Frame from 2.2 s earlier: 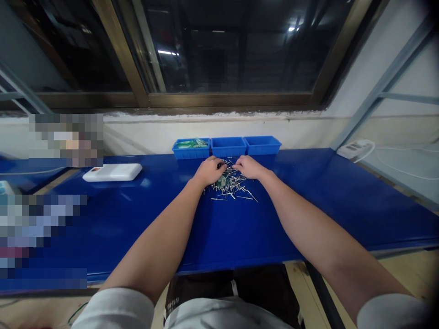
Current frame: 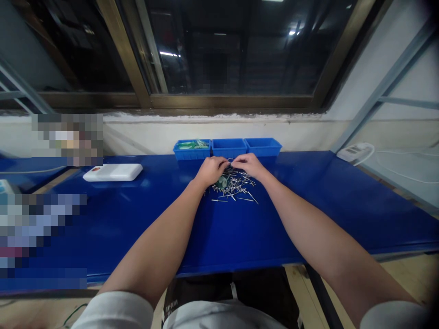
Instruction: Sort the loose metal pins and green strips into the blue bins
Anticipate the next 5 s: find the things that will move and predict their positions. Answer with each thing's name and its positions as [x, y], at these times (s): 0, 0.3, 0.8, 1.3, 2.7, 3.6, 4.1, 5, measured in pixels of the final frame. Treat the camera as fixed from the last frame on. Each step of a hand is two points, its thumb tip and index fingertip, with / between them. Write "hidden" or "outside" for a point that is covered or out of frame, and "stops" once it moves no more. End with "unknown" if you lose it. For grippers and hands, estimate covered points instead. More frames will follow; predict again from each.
thin metal pin: [230, 162] [246, 149] hidden hidden hidden hidden hidden hidden
thin metal pin: hidden hidden hidden hidden [229, 160] [251, 148] hidden hidden
left hand: [229, 163]/[230, 164] [224, 159]/[222, 157] [225, 164]/[220, 162] [228, 170]/[225, 165] [228, 162]/[228, 166] [220, 161]/[218, 157] [228, 166]/[221, 159] [226, 164]/[225, 160]
right hand: [231, 164]/[232, 166] [246, 154]/[245, 149] [248, 160]/[252, 145] [231, 166]/[230, 166] [231, 162]/[231, 164] [250, 154]/[253, 144] [234, 163]/[233, 162] [236, 161]/[235, 164]

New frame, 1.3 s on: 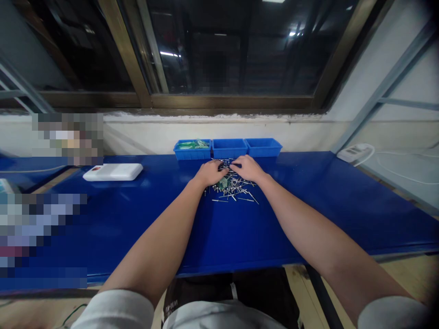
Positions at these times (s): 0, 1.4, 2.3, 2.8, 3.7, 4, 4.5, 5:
thin metal pin: hidden [229, 160] [251, 148] hidden hidden hidden hidden hidden
thin metal pin: hidden hidden hidden hidden [233, 160] [230, 161] [227, 160] [238, 151]
left hand: [228, 170]/[225, 165] [228, 162]/[228, 166] [220, 161]/[218, 156] [228, 166]/[222, 159] [226, 164]/[225, 159] [227, 163]/[227, 164] [226, 161]/[224, 168] [220, 158]/[220, 159]
right hand: [231, 166]/[230, 166] [231, 162]/[231, 164] [250, 154]/[254, 144] [235, 163]/[234, 162] [237, 161]/[236, 164] [232, 162]/[231, 166] [231, 162]/[230, 160] [239, 157]/[237, 150]

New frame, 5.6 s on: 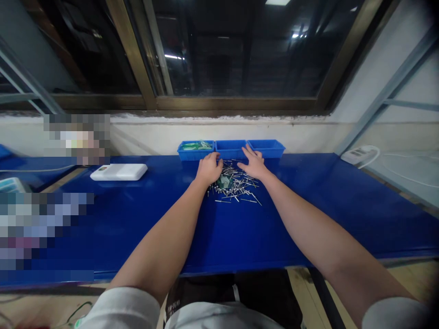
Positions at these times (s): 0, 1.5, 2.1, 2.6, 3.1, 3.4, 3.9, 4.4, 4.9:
thin metal pin: hidden [232, 161] [254, 148] hidden hidden hidden hidden hidden hidden
thin metal pin: hidden hidden hidden hidden hidden hidden [232, 162] [232, 161] [256, 148]
left hand: [221, 160]/[221, 155] [230, 165]/[231, 169] [224, 162]/[224, 159] [226, 166]/[224, 160] [228, 169]/[229, 170] [227, 169]/[228, 170] [229, 166]/[230, 167] [229, 165]/[229, 166] [227, 165]/[226, 162]
right hand: [238, 164]/[241, 148] [234, 165]/[235, 163] [255, 152]/[257, 144] [249, 156]/[256, 142] [235, 172]/[236, 171] [235, 170]/[237, 171] [234, 163]/[236, 169] [233, 165]/[234, 164] [255, 155]/[257, 144]

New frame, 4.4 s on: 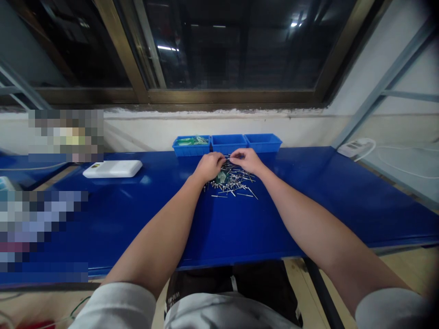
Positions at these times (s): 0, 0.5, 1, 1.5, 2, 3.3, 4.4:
thin metal pin: [228, 156] [253, 143] hidden hidden hidden hidden hidden
right hand: [230, 160]/[230, 159] [251, 149]/[254, 139] [238, 156]/[238, 153] [232, 167]/[231, 167] [231, 160]/[231, 163] [250, 153]/[255, 140] [231, 167]/[227, 164]

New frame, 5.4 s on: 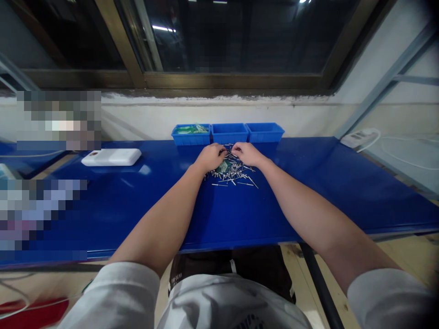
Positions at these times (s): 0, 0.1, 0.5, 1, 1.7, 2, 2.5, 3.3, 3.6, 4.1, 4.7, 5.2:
thin metal pin: hidden hidden hidden hidden hidden hidden hidden hidden [230, 146] [228, 145] [250, 134] hidden
left hand: [226, 152]/[228, 152] [227, 150]/[228, 150] [229, 149]/[228, 152] [229, 146]/[226, 153] [228, 150]/[222, 146] [228, 151]/[222, 147] [228, 153]/[225, 152] [227, 153]/[225, 150] [229, 152]/[232, 152] [228, 148]/[228, 154] [225, 145]/[222, 142] [224, 149]/[221, 146]
right hand: [232, 152]/[231, 153] [233, 149]/[232, 152] [231, 145]/[234, 152] [232, 146]/[232, 146] [250, 143]/[256, 127] [249, 147]/[257, 128] [232, 152]/[233, 147] [234, 149]/[234, 152] [231, 143]/[232, 153] [229, 145]/[230, 147] [249, 136]/[249, 132] [246, 146]/[254, 129]

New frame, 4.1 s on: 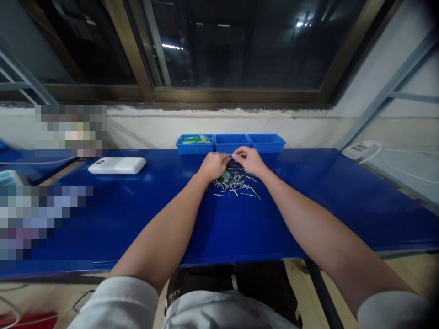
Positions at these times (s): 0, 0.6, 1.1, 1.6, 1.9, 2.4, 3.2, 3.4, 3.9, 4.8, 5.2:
thin metal pin: [231, 155] [252, 144] hidden hidden hidden hidden hidden hidden hidden hidden hidden
left hand: [230, 158]/[230, 164] [228, 155]/[225, 152] [227, 159]/[223, 156] [230, 165]/[227, 158] [228, 164]/[230, 161] [227, 164]/[232, 161] [231, 161]/[233, 158] [231, 159]/[232, 158] [230, 158]/[232, 157] [227, 160]/[227, 156] [228, 163]/[230, 163]
right hand: [231, 155]/[233, 157] [252, 147]/[252, 142] [248, 156]/[256, 140] [230, 166]/[231, 160] [232, 167]/[231, 163] [234, 166]/[233, 165] [233, 156]/[236, 165] [233, 157]/[232, 160] [236, 156]/[234, 155] [237, 159]/[239, 156] [235, 165]/[236, 166]

